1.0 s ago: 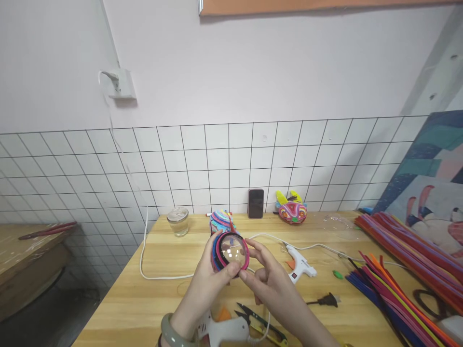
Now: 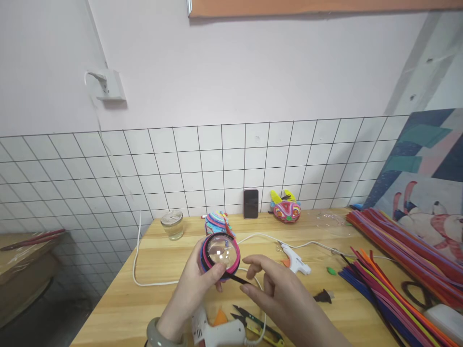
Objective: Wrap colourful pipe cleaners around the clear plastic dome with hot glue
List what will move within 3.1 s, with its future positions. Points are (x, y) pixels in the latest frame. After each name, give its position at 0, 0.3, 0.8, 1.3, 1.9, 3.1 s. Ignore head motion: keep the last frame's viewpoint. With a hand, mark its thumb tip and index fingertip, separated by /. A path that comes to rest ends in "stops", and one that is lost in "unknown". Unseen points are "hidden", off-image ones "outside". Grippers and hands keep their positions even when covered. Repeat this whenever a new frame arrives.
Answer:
clear plastic dome wrapped in colourful pipe cleaners: (220, 255) (220, 256) (228, 263) (228, 266) (226, 265) (178, 264)
black pipe cleaner: (237, 279) (243, 280) (241, 296) (248, 292) (248, 290) (186, 318)
large white hot glue gun with orange trigger: (216, 333) (216, 333) (216, 333) (216, 333) (216, 333) (211, 314)
left hand: (228, 259)/(223, 242) (227, 260)/(223, 242) (234, 269)/(225, 237) (237, 272)/(233, 243) (230, 264)/(226, 246) (152, 295)/(180, 229)
right hand: (246, 285)/(241, 267) (249, 284)/(246, 292) (240, 304)/(243, 239) (242, 290)/(232, 247) (238, 289)/(233, 251) (224, 324)/(216, 304)

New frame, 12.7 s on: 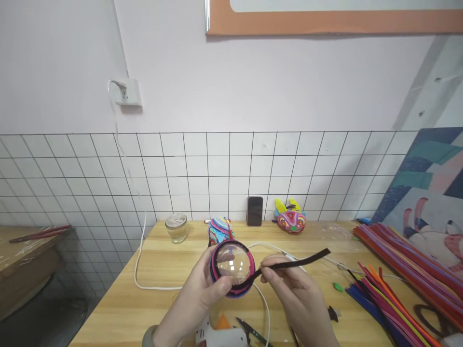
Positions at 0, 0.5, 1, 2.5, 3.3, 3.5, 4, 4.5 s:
clear plastic dome wrapped in colourful pipe cleaners: (232, 268) (236, 274) (237, 278) (234, 260) (231, 262) (231, 262) (229, 262) (232, 266)
black pipe cleaner: (275, 267) (270, 267) (269, 267) (267, 264) (265, 269) stops
left hand: (235, 276)/(234, 248) (238, 283)/(240, 254) (237, 284)/(238, 254) (245, 270)/(234, 240) (238, 273)/(212, 233) (235, 271)/(213, 234) (234, 271)/(221, 241) (234, 271)/(210, 232)
right hand: (262, 265)/(260, 270) (261, 267)/(259, 271) (257, 270)/(257, 273) (252, 267)/(252, 271) (253, 272)/(251, 275) (255, 272)/(251, 273) (252, 272)/(248, 271) (251, 273)/(249, 253)

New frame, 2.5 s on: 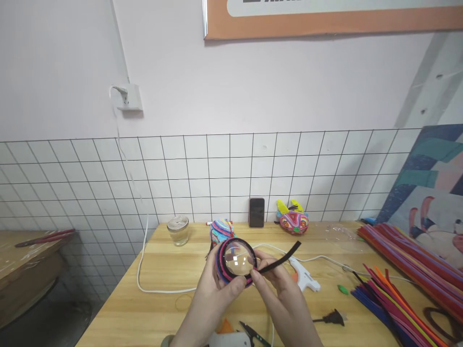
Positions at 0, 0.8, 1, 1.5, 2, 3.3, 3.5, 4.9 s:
clear plastic dome wrapped in colourful pipe cleaners: (236, 263) (233, 265) (233, 265) (231, 265) (234, 269) (239, 273) (241, 273) (256, 249)
black pipe cleaner: (269, 267) (268, 272) (268, 271) (267, 273) (267, 273) (275, 293) (275, 287) hidden
left hand: (247, 273)/(235, 242) (240, 276)/(214, 235) (237, 274)/(215, 236) (236, 274)/(222, 244) (236, 274)/(211, 235) (241, 293)/(215, 233) (236, 300)/(214, 233) (213, 251)/(219, 252)
right hand: (254, 270)/(255, 274) (255, 274)/(253, 278) (257, 275)/(253, 276) (254, 275)/(251, 274) (253, 276)/(251, 256) (248, 287)/(253, 252) (252, 283)/(254, 250) (268, 247)/(253, 248)

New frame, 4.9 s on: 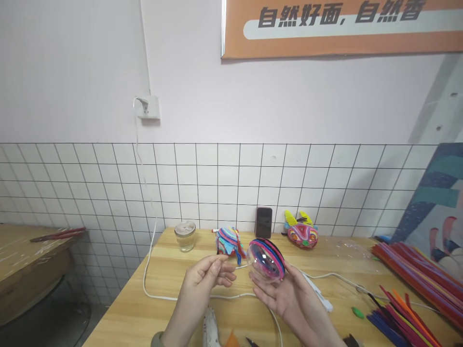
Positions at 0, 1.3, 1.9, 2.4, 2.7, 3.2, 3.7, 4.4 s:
clear plastic dome wrapped in colourful pipe cleaners: (266, 260) (274, 259) (272, 259) (267, 261) (257, 269) (247, 272) (244, 271) (248, 275)
black pipe cleaner: hidden (296, 276) (295, 276) (291, 283) (288, 287) (282, 302) (282, 309) (288, 315)
left hand: (225, 259)/(230, 260) (237, 271)/(234, 265) (239, 272)/(236, 264) (235, 272)/(222, 242) (255, 294)/(219, 243) (250, 277)/(225, 245) (243, 271)/(225, 244) (252, 295)/(239, 250)
right hand: (279, 258)/(263, 258) (281, 261)/(269, 259) (280, 262)/(267, 258) (282, 260)/(264, 258) (270, 273)/(272, 257) (261, 289)/(269, 262) (258, 293)/(267, 261) (254, 296)/(270, 258)

